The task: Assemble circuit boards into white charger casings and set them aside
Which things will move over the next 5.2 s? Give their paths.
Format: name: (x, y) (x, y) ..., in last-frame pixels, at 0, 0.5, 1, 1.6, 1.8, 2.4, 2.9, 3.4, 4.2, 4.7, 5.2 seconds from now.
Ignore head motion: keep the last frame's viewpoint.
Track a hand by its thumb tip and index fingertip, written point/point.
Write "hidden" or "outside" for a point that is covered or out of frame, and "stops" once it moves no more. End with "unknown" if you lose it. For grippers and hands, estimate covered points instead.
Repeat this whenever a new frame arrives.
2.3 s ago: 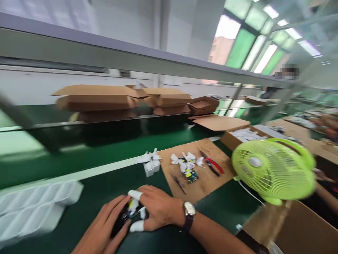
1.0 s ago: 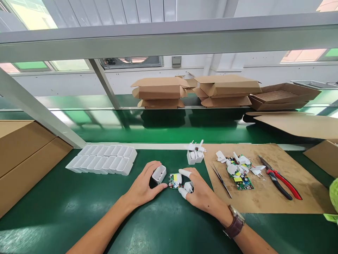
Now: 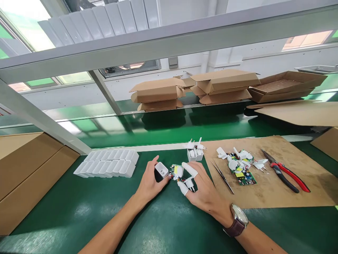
circuit board with white plug: (177, 172) (174, 176) (173, 176) (173, 176) (174, 177) (172, 176) (173, 173) (175, 178) (173, 178) (175, 174) (174, 178)
white charger casing: (162, 170) (165, 176) (166, 177) (166, 177) (168, 179) (172, 178) (174, 176) (176, 180) (173, 179) (173, 177) (174, 180)
left hand: (167, 176)/(159, 156) (164, 182)/(163, 162) (164, 183)/(167, 164) (166, 183)/(165, 163) (168, 185)/(167, 164) (168, 182)/(168, 162) (175, 188)/(160, 157) (176, 194)/(164, 163) (166, 186)/(168, 170) (175, 194)/(162, 162) (171, 187)/(169, 169)
right hand: (184, 179)/(181, 163) (185, 185)/(177, 171) (187, 187)/(176, 172) (187, 186)/(175, 171) (185, 187)/(174, 174) (182, 182)/(171, 175) (183, 181)/(174, 177) (181, 184)/(173, 182) (178, 185)/(173, 173) (178, 179)/(172, 170) (177, 176)/(170, 173)

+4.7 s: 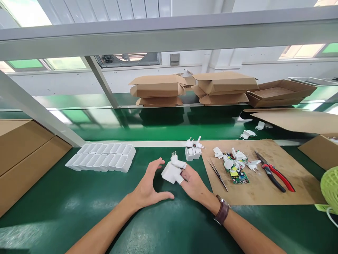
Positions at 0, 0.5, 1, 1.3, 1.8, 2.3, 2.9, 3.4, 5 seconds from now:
circuit board with white plug: (173, 170) (172, 175) (173, 176) (166, 170) (175, 151) (181, 147) (185, 150) stops
white charger casing: (171, 173) (172, 177) (173, 178) (165, 172) (176, 153) (182, 149) (185, 153) stops
circuit board with white plug: (263, 126) (263, 126) (263, 126) (263, 126) (263, 126) (263, 126) (263, 126) (263, 126) (204, 126)
white charger casing: hidden hidden (126, 166) (126, 166) (126, 166) (126, 166) (122, 161) (162, 172) (162, 171)
left hand: (171, 190)/(161, 158) (167, 183)/(167, 165) (167, 184)/(167, 166) (166, 179)/(162, 160) (177, 158)/(167, 141) (185, 154)/(174, 135) (126, 159)/(120, 163) (168, 177)/(165, 165) (157, 174)/(162, 177)
right hand: (175, 175)/(170, 167) (174, 172)/(167, 169) (174, 173)/(167, 169) (171, 176)/(168, 166) (198, 153)/(203, 140) (196, 154)/(198, 141) (193, 160)/(190, 148) (213, 140)/(213, 124) (205, 132)/(206, 128)

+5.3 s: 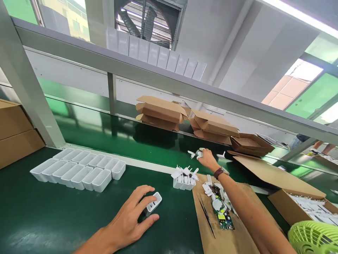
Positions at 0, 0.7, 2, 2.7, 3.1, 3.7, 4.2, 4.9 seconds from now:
circuit board with white plug: (196, 154) (173, 217) (168, 212) (179, 208) (174, 212) (172, 210) (173, 209) (160, 208)
white charger casing: (153, 202) (147, 194) (143, 198) (153, 205) (153, 206) (152, 208) (153, 207) (159, 205)
left hand: (152, 212)/(157, 200) (147, 194)/(148, 195) (145, 204)/(146, 178) (150, 211)/(156, 189) (150, 211)/(157, 190) (147, 210)/(158, 193) (150, 211)/(159, 193) (152, 212)/(157, 186)
right hand: (194, 156)/(195, 151) (175, 216)/(162, 197) (172, 221)/(168, 196) (176, 218)/(176, 198) (172, 223)/(171, 202) (171, 224)/(171, 199) (171, 221)/(171, 197) (174, 210)/(170, 198)

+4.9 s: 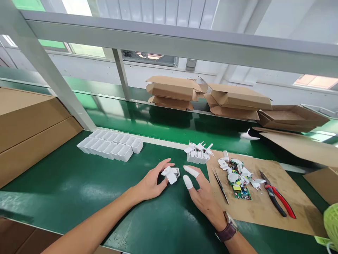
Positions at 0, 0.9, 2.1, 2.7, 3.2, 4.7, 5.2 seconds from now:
circuit board with white plug: (172, 174) (171, 170) (171, 173) (169, 171) (171, 174) (169, 149) (183, 150)
white charger casing: (173, 174) (172, 172) (172, 174) (170, 172) (170, 176) (170, 152) (184, 153)
left hand: (168, 179)/(171, 159) (169, 176)/(164, 153) (165, 175)/(168, 164) (167, 179)/(164, 158) (171, 185)/(165, 160) (169, 155)/(163, 141) (180, 149)/(175, 140)
right hand: (187, 178)/(183, 168) (177, 180)/(169, 177) (175, 181)/(171, 172) (175, 180)/(169, 173) (175, 175)/(170, 173) (162, 193)/(158, 190) (161, 195)/(157, 190)

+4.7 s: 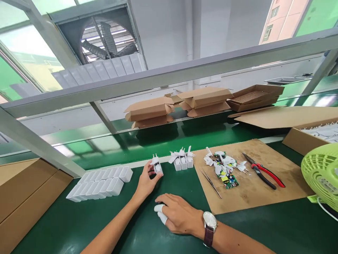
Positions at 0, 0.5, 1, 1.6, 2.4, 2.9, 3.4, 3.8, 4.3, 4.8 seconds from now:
circuit board with white plug: (220, 170) (220, 170) (220, 170) (216, 169) (208, 168) (173, 193) (170, 188) (161, 186) (161, 188) (162, 188)
circuit board with white plug: (157, 167) (170, 162) stops
white charger casing: (158, 169) (171, 165) stops
white charger casing: (126, 174) (126, 174) (126, 172) (159, 184) (161, 188) (154, 186) (156, 191) stops
left hand: (161, 172)/(153, 161) (169, 162)/(164, 155) (131, 171)/(129, 170) (155, 188)/(159, 182) (165, 194)/(164, 192) (159, 192)/(158, 188) (164, 205)/(157, 177) (162, 197)/(156, 175) (160, 197)/(157, 176) (159, 198)/(158, 177)
right hand: (163, 214)/(158, 213) (163, 217)/(159, 214) (166, 213)/(162, 217) (201, 181)/(194, 176) (211, 165)/(209, 156) (176, 189)/(171, 177) (183, 193)/(171, 179) (177, 193)/(166, 184) (181, 197)/(166, 186) (180, 197)/(165, 189)

